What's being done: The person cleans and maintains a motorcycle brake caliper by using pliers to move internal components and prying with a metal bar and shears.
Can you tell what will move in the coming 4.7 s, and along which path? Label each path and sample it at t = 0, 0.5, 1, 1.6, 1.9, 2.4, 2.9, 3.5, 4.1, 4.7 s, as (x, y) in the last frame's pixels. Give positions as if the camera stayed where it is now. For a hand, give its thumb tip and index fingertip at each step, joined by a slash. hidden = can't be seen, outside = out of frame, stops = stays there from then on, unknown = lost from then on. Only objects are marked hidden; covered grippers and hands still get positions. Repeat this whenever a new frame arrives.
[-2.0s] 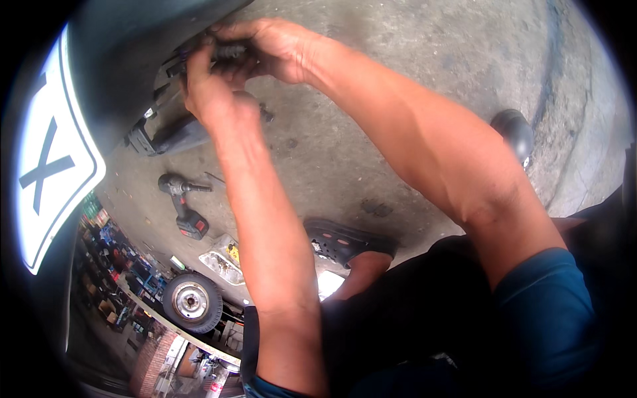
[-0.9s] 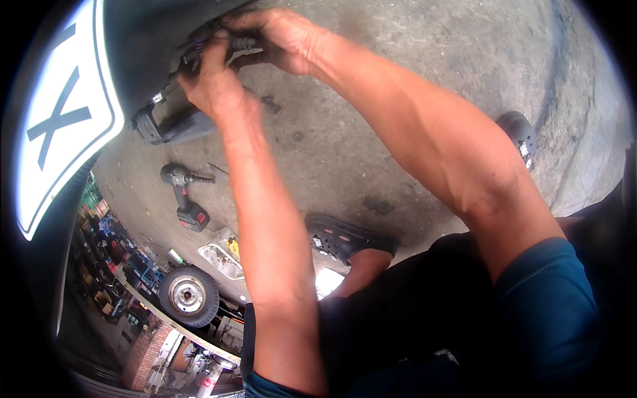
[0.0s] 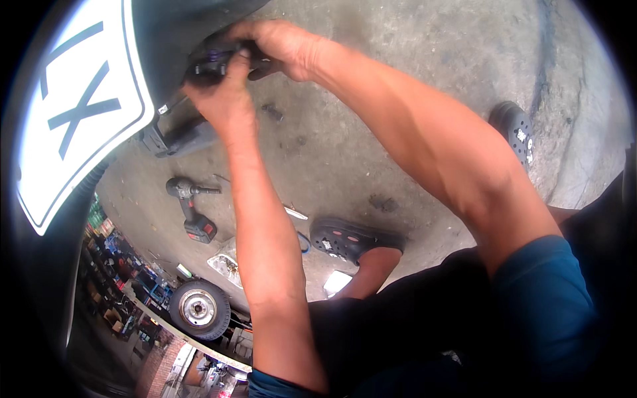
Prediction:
black and purple brake caliper: (219, 62) (245, 63) (235, 61) (219, 58) (210, 57) (208, 58) (205, 60) (210, 64) (216, 54) (217, 54)
left hand: (245, 47)/(208, 46) (278, 65)/(227, 61) (269, 58)/(230, 58) (243, 41)/(205, 46) (232, 46)/(203, 52) (226, 46)/(200, 41) (226, 49)/(202, 49) (94, 137)/(98, 120) (98, 119)/(100, 105) (92, 121)/(95, 106)
right hand: (225, 35)/(218, 46) (246, 58)/(247, 46) (244, 53)/(240, 43) (242, 34)/(228, 38) (237, 31)/(223, 37) (230, 27)/(214, 34) (220, 27)/(204, 42) (204, 50)/(197, 52) (214, 33)/(202, 39) (212, 33)/(200, 36)

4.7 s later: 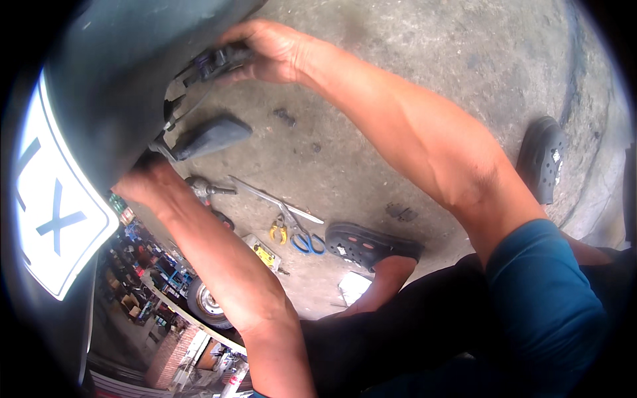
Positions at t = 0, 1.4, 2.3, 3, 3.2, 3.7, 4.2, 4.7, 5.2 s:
black and purple brake caliper: (218, 61) (216, 61) (245, 75) (251, 199) (251, 203) (252, 205) (253, 206) (257, 200) (278, 167)
left hand: (95, 141)/(98, 123) (85, 148)/(92, 119) (101, 145)/(106, 125) (249, 224)/(230, 192) (251, 225)/(233, 192) (260, 224)/(235, 187) (259, 224)/(236, 185) (257, 226)/(241, 183) (293, 248)/(279, 234)
right hand: (209, 39)/(199, 42) (206, 42)/(203, 47) (253, 70)/(239, 73) (256, 225)/(246, 179) (256, 225)/(243, 188) (255, 210)/(247, 180) (252, 199)/(253, 184) (245, 184)/(246, 179) (258, 150)/(251, 164)

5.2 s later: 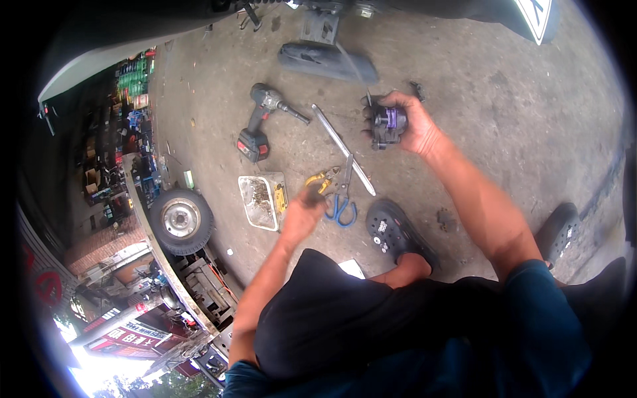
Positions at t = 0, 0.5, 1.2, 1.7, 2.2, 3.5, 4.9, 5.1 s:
black and purple brake caliper: (387, 121) (401, 105) (404, 112) (397, 112) stops
long flat metal pry bar: (343, 149) (343, 149) (340, 142) (329, 169) (360, 182) (319, 176) (348, 183) (352, 184)
blue-handled shears: (343, 195) (346, 191) (303, 198) stops
left hand: (330, 204)/(321, 184) (350, 211)/(335, 196) (375, 176)/(361, 176) (342, 217)/(343, 209) (362, 237)/(363, 222) (313, 222)/(316, 205) (354, 226)/(355, 213) (359, 228)/(360, 211)
right hand: (384, 97)/(363, 104) (390, 83)/(382, 93) (396, 88)/(384, 92) (393, 91)/(378, 93) (390, 94)/(376, 93) (382, 94)/(370, 96) (391, 91)/(378, 90) (389, 92)/(376, 91)

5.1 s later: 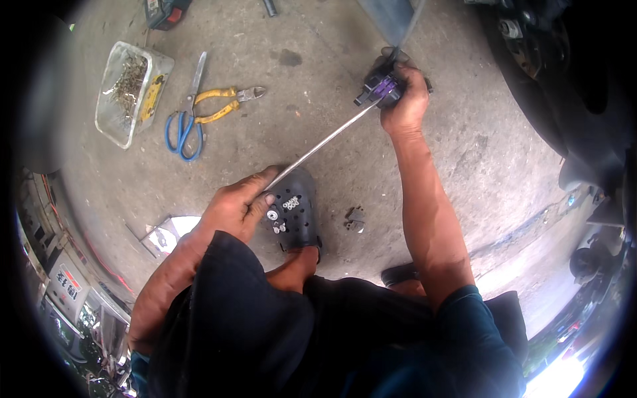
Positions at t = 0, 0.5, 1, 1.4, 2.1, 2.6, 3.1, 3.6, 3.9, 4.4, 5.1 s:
black and purple brake caliper: (383, 85) (385, 86) (382, 80) (391, 85) (400, 90) (404, 94) (405, 99) (410, 100) (416, 100) (419, 101) (427, 103)
long flat metal pry bar: (320, 145) (326, 136) (312, 127) (320, 136) (334, 144) (344, 145) (362, 167) (375, 173) (384, 171) (380, 165) (392, 174)
left hand: (268, 197)/(274, 171) (276, 189)/(280, 162) (255, 184)/(265, 168) (253, 201)/(261, 168) (267, 209)/(278, 174) (317, 212)/(306, 186) (326, 237)/(326, 210) (345, 249)/(336, 213) (349, 247)/(340, 234) (355, 226)/(339, 210) (367, 236)/(357, 200)
right hand: (405, 68)/(387, 52) (403, 68)/(386, 52) (398, 64)/(385, 49) (402, 65)/(386, 52) (407, 66)/(391, 59) (417, 58)/(396, 65) (423, 67)/(408, 64) (428, 69)/(412, 63) (433, 71)/(415, 65) (429, 71)/(412, 68) (440, 74)/(423, 68)

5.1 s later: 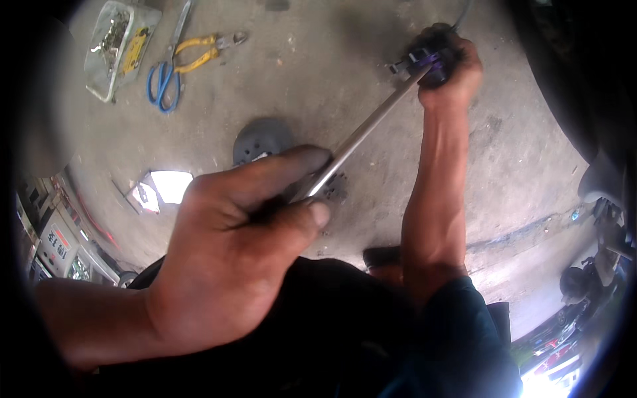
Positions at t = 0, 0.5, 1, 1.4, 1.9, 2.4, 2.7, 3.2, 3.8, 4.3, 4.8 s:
black and purple brake caliper: (429, 60) (418, 48) (422, 45) (425, 42) (429, 39) stops
long flat metal pry bar: (364, 129) (385, 52) hidden hidden (539, 52) (551, 63) (554, 66) (545, 91) hidden hidden (551, 68)
blue-handled shears: (168, 64) (168, 64) (168, 64) (174, 55) (180, 47) (176, 71) (219, 18) hidden hidden hidden outside
left hand: (314, 210)/(317, 162) (217, 149)/(252, 56) unknown
right hand: (449, 35)/(429, 25) (435, 24)/(418, 18) (437, 20)/(423, 13) outside unknown

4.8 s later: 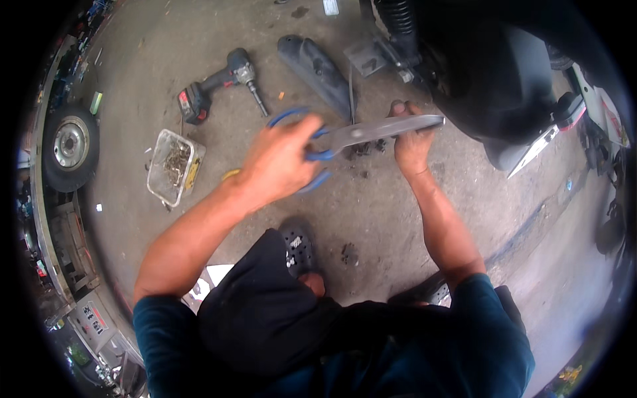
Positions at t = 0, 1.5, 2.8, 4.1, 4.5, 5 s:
black and purple brake caliper: (366, 146) (361, 152) (370, 150) (420, 100) stops
long flat metal pry bar: (413, 123) (292, 141) (369, 200) stops
left hand: (309, 156)/(311, 137) (371, 151)/(364, 129) (308, 198)/(312, 146) (433, 118)/(422, 97) (434, 114)/(425, 94) (434, 114)/(428, 95)
right hand: (393, 100)/(390, 116) (362, 124)/(342, 129) (389, 128)/(364, 126) (444, 121)/(427, 111) (444, 117)/(430, 106) (443, 114)/(431, 103)

